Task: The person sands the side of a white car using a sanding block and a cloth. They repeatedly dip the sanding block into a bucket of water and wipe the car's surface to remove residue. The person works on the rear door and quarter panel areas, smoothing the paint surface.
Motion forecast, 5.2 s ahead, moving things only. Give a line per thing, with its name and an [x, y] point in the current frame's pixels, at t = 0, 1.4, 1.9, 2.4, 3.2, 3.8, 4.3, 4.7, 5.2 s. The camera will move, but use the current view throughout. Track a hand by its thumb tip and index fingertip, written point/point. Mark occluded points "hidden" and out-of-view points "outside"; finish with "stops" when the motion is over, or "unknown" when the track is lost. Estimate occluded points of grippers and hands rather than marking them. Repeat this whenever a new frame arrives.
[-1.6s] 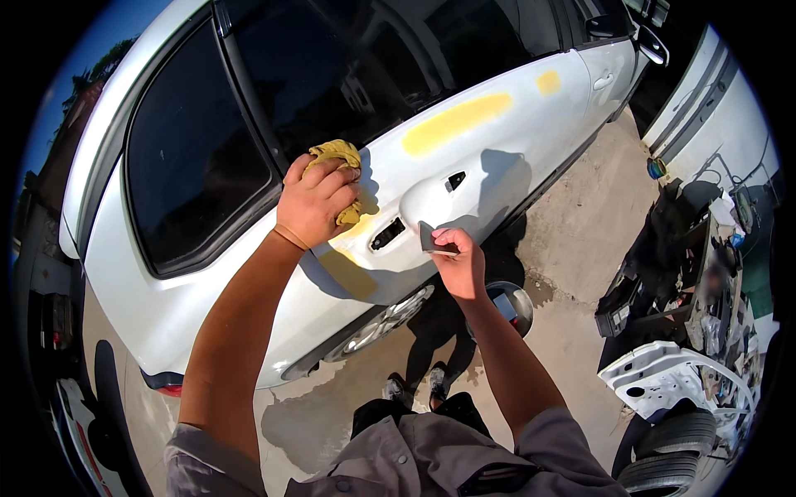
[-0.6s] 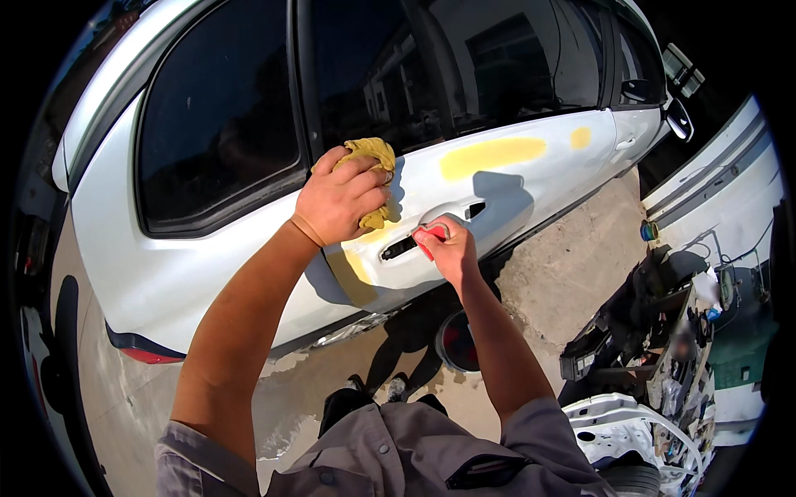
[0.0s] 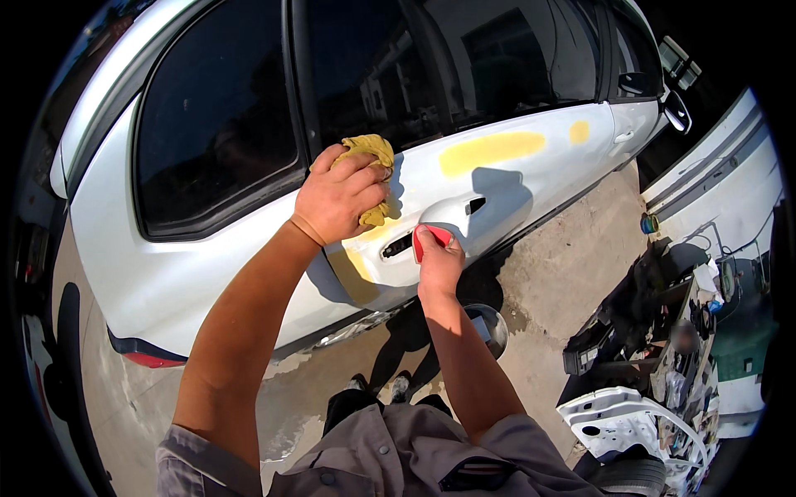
red and gray sanding pad: [430, 240] [399, 258] [391, 259] [398, 261] [399, 264] [395, 270] [395, 274] [422, 242] [425, 234]
right hand: [419, 227]/[421, 231] [388, 248]/[390, 253] [385, 254]/[391, 251] [388, 256]/[396, 254] [387, 256]/[394, 256] [400, 260]/[406, 263] [396, 261]/[400, 264] [414, 228]/[414, 230] [408, 227]/[409, 232]

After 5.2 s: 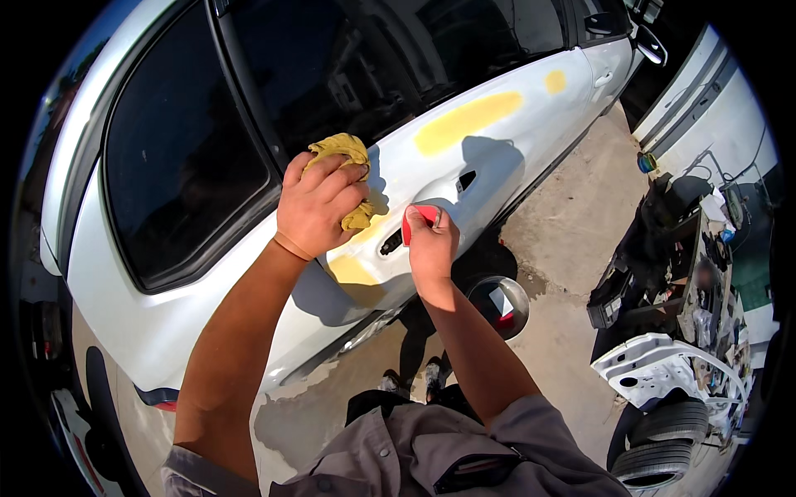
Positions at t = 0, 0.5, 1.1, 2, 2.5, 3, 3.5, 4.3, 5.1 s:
yellow cloth: [346, 168] [346, 169] [340, 170] [312, 88] [317, 86] [278, 108] [274, 120] [228, 167] [281, 114]
red and gray sanding pad: [420, 221] [429, 214] [403, 223] [418, 145] [411, 157] [521, 81] [488, 102] [551, 71] [524, 86]
left hand: [359, 210]/[365, 191] [357, 209]/[363, 192] [351, 210]/[358, 191] [317, 120]/[327, 84] [323, 119]/[328, 88] [302, 134]/[285, 106] [290, 140]/[280, 115] [240, 175]/[225, 148] [301, 132]/[291, 101]
right hand: [401, 218]/[404, 223] [409, 208]/[414, 210] [398, 210]/[405, 205] [408, 136]/[416, 139] [403, 147]/[416, 144] [514, 74]/[521, 77] [479, 93]/[491, 99] [542, 64]/[551, 69] [511, 76]/[521, 83]

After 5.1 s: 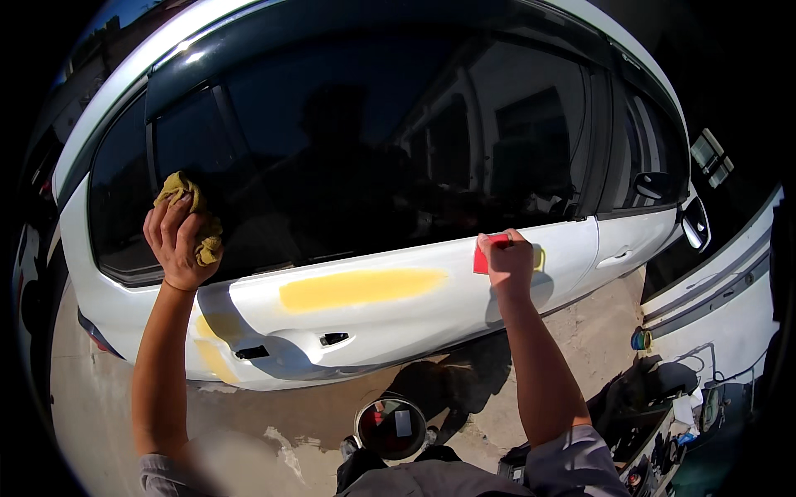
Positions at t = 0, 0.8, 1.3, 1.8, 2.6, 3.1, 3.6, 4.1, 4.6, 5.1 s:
yellow cloth: [194, 215] [239, 336] [261, 338] [264, 341] [259, 345] [241, 349] [242, 348] [234, 346] [319, 400] [362, 435]
red and gray sanding pad: [491, 252] [379, 257] [388, 273] [225, 289] [245, 290] [417, 263] [469, 252] [448, 251] [543, 321] [422, 439]
left hand: [211, 231]/[199, 210] [263, 361]/[250, 344] [280, 358]/[275, 348] [281, 358]/[280, 349] [284, 363]/[274, 352] [260, 361]/[252, 352] [262, 355]/[252, 348] [248, 358]/[238, 345] [324, 413]/[318, 404] [369, 439]/[365, 429]
right hand: [480, 236]/[492, 247] [383, 250]/[393, 226] [398, 293]/[381, 258] [234, 308]/[222, 288] [247, 316]/[228, 294] [423, 284]/[403, 265] [462, 272]/[455, 255] [446, 269]/[435, 256] [543, 327]/[541, 318] [420, 439]/[417, 445]

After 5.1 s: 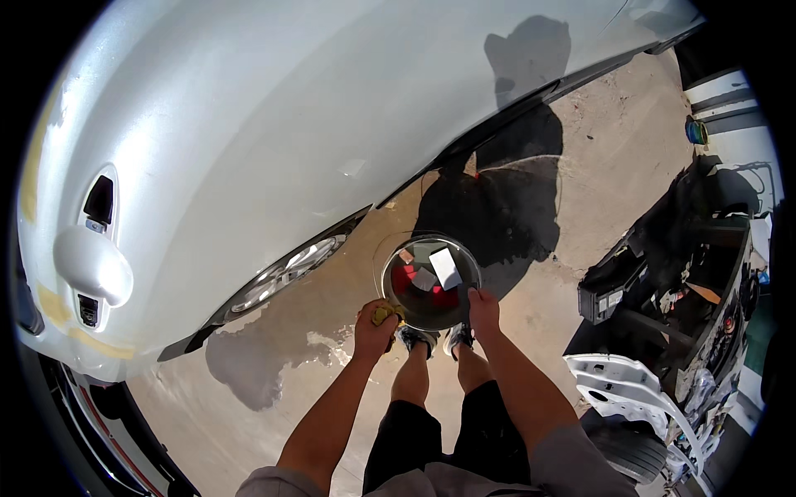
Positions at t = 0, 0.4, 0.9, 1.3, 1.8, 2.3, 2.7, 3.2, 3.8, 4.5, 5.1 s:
yellow cloth: [384, 314] [423, 307] [429, 304] [422, 298] [414, 291] [388, 298] [333, 311] hidden hidden hidden hidden
dark sandpaper with yellow backing: hidden hidden hidden hidden [465, 275] [502, 302] [510, 274] [449, 83] outside outside outside
left hand: [395, 317]/[387, 304] [428, 305]/[422, 293] [431, 310]/[424, 297] [415, 303]/[410, 291] [414, 310]/[415, 297] [410, 312]/[406, 306] [315, 340]/[316, 310] unknown
right hand: [470, 289]/[468, 298] [440, 276]/[442, 265] [423, 260]/[434, 247] [419, 257]/[421, 260] [472, 276]/[468, 271] [511, 311]/[506, 307] [521, 278]/[515, 266] [459, 135]/[466, 83] outside outside outside

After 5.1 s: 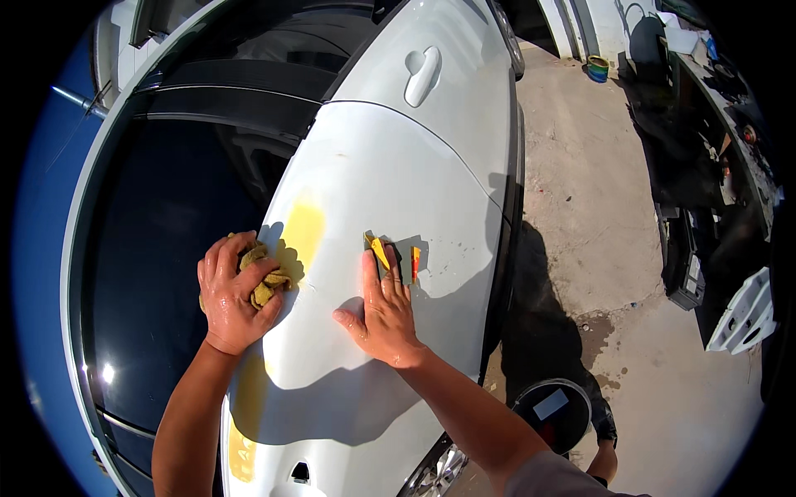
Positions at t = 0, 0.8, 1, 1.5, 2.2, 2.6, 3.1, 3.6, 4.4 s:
yellow cloth: [255, 273] [285, 203] [285, 158] [223, 353] [219, 363] [219, 371] [234, 374] [221, 364] [219, 352]
dark sandpaper with yellow backing: [392, 260] [409, 249] [407, 223] [437, 183] [399, 224] [396, 206] [371, 183] [433, 177] [470, 249]
left hand: [275, 292]/[272, 261] [302, 211]/[307, 190] [320, 157]/[321, 145] [245, 365]/[249, 345] [248, 389]/[243, 368] [246, 396]/[243, 379] [264, 399]/[260, 387] [252, 384]/[245, 367] [231, 364]/[230, 337]
right hand: [334, 313]/[373, 252] [350, 301]/[388, 245] [350, 274]/[385, 221] [387, 199]/[421, 173] [343, 278]/[384, 215] [345, 256]/[375, 201] [331, 246]/[349, 181] [391, 219]/[419, 172] [435, 259]/[458, 234]

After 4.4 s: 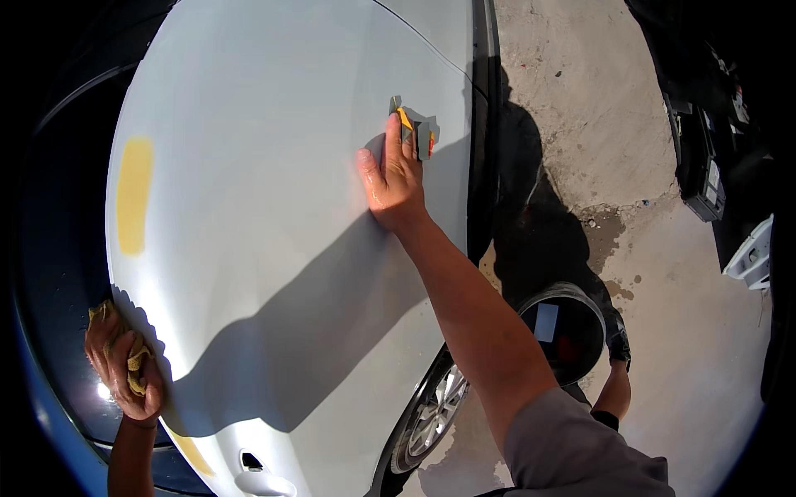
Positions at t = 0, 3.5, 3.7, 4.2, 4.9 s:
yellow cloth: [127, 354] [110, 362] [115, 368] [116, 363] [128, 354]
dark sandpaper with yellow backing: [413, 133] [471, 297] [426, 363] [404, 343] [338, 361]
left hand: [145, 362]/[130, 334] [130, 360]/[113, 325] [131, 379]/[113, 345] [131, 372]/[115, 338] [140, 356]/[127, 326]
right hand: [357, 155]/[395, 117] [441, 290]/[455, 289] [382, 387]/[420, 343] [352, 403]/[386, 330] [291, 443]/[313, 355]

